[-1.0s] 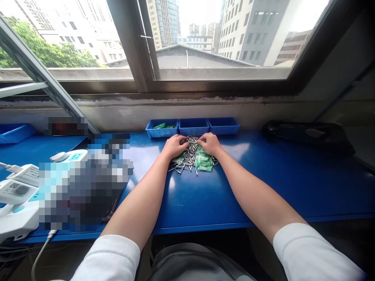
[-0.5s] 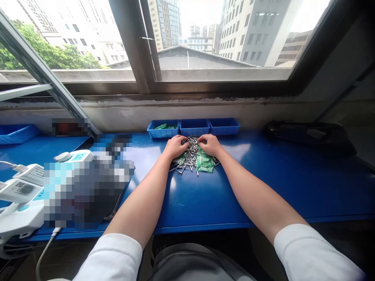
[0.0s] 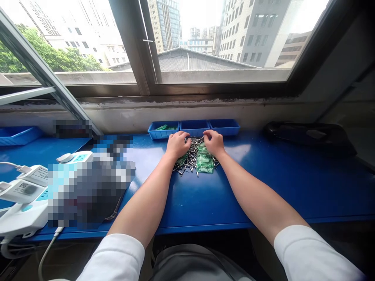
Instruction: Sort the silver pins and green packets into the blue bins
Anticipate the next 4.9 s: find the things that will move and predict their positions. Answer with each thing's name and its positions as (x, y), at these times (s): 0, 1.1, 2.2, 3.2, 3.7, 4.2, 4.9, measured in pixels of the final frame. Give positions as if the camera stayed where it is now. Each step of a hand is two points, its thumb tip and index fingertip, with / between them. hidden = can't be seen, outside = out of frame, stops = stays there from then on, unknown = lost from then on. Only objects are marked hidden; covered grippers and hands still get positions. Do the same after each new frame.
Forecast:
silver pin: hidden hidden hidden hidden (197, 139) (196, 139) (215, 123)
left hand: (190, 140)/(192, 136) (193, 139)/(195, 139) (190, 142)/(191, 141) (189, 143)/(192, 141) (194, 141)/(194, 142) (193, 138)/(194, 142) (183, 138)/(187, 136)
right hand: (206, 136)/(202, 135) (198, 139)/(196, 139) (198, 138)/(201, 127) (198, 144)/(199, 146) (200, 137)/(201, 143) (199, 137)/(199, 141) (216, 131)/(217, 123)

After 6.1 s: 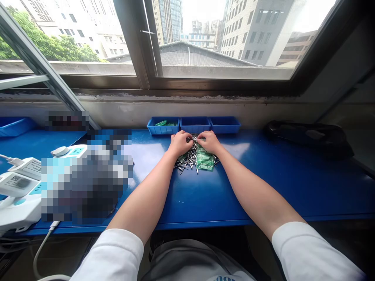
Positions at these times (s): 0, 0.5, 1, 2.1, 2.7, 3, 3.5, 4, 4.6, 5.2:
green plastic packet: (200, 148) (200, 148) (200, 148) (200, 148) (200, 148) (200, 148) (200, 148) (202, 148) (202, 138) (195, 138)
silver pin: hidden (196, 137) (195, 136) (223, 118) hidden hidden hidden hidden hidden hidden
left hand: (192, 141)/(193, 139) (194, 139)/(195, 139) (192, 137)/(193, 139) (180, 132)/(181, 132) (193, 141)/(190, 137) (191, 140)/(190, 138) (191, 139)/(190, 137) (191, 139)/(191, 137) (192, 133)/(191, 133) (192, 136)/(194, 135)
right hand: (197, 140)/(197, 141) (200, 135)/(200, 141) (197, 136)/(197, 140) (216, 127)/(221, 120) (201, 137)/(200, 132) (196, 142)/(196, 140) (197, 139)/(197, 140) (198, 142)/(197, 140) (203, 128)/(205, 131) (195, 136)/(197, 133)

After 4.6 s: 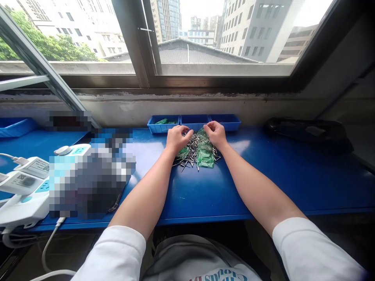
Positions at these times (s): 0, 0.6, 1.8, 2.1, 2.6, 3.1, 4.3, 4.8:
green plastic packet: (202, 135) (195, 135) (174, 116) (169, 121) stops
left hand: (192, 131)/(191, 131) (192, 134)/(194, 133) (185, 129)/(175, 115) (182, 133)/(170, 119) (183, 133)/(173, 119) (186, 132)/(184, 128) (195, 135)/(198, 135) (194, 133)/(194, 132)
right hand: (203, 125)/(205, 128) (195, 134)/(197, 131) (200, 131)/(201, 126) (198, 134)/(198, 129) (198, 135)/(197, 129) (193, 142)/(194, 140) (196, 136)/(196, 134) (195, 134)/(195, 135)

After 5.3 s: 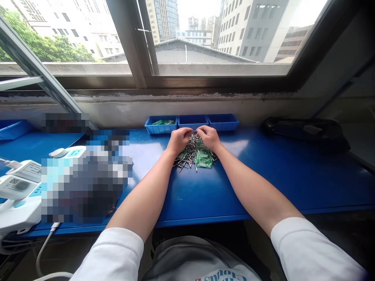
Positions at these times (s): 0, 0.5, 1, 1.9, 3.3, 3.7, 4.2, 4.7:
silver pin: (195, 131) (193, 132) (210, 117) hidden hidden hidden hidden hidden
silver pin: hidden hidden hidden hidden (193, 133) (192, 133) (209, 119) hidden
left hand: (191, 133)/(194, 132) (190, 133)/(193, 131) (181, 131)/(181, 128) (187, 138)/(187, 137) (190, 134)/(191, 133) (190, 135)/(191, 134) (188, 136)/(187, 134) (189, 137)/(187, 135)
right hand: (197, 130)/(196, 132) (196, 135)/(194, 132) (208, 128)/(209, 119) (198, 137)/(197, 138) (195, 133)/(195, 136) (194, 137)/(194, 132) (207, 131)/(210, 119) (202, 133)/(202, 126)

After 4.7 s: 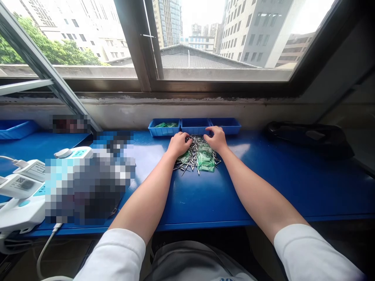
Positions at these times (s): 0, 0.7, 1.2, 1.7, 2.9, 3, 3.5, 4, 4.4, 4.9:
left hand: (191, 139)/(190, 138) (192, 141)/(191, 140) (192, 141)/(191, 140) (196, 138)/(197, 137) (185, 135)/(185, 136) (186, 135)/(185, 137) (194, 142)/(191, 139) (194, 142)/(191, 138) (194, 143)/(191, 139) (195, 138)/(197, 137)
right hand: (205, 136)/(205, 129) (196, 143)/(197, 142) (196, 141)/(195, 142) (198, 134)/(199, 136) (199, 140)/(202, 126) (198, 139)/(202, 126) (197, 141)/(197, 140) (197, 141)/(196, 139) (197, 141)/(195, 139) (196, 135)/(196, 135)

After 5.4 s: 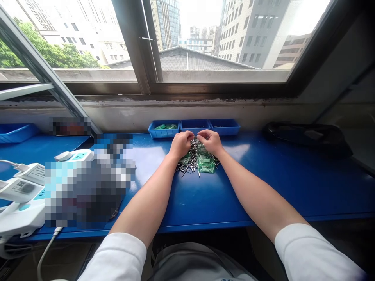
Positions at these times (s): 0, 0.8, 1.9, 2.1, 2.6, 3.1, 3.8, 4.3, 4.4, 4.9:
silver pin: (196, 136) (216, 121) hidden hidden hidden hidden hidden hidden hidden hidden
left hand: (192, 137)/(194, 136) (185, 137)/(185, 136) (193, 143)/(192, 140) (193, 143)/(192, 140) (193, 143)/(192, 140) (193, 142)/(193, 137) (196, 141)/(196, 141) (194, 139)/(192, 137) (190, 137)/(189, 135) (185, 139)/(185, 137)
right hand: (197, 136)/(197, 136) (208, 134)/(214, 124) (197, 141)/(198, 143) (197, 141)/(198, 143) (197, 142)/(198, 144) (197, 139)/(198, 142) (196, 134)/(198, 135) (200, 131)/(199, 137) (202, 131)/(200, 135) (206, 134)/(212, 125)

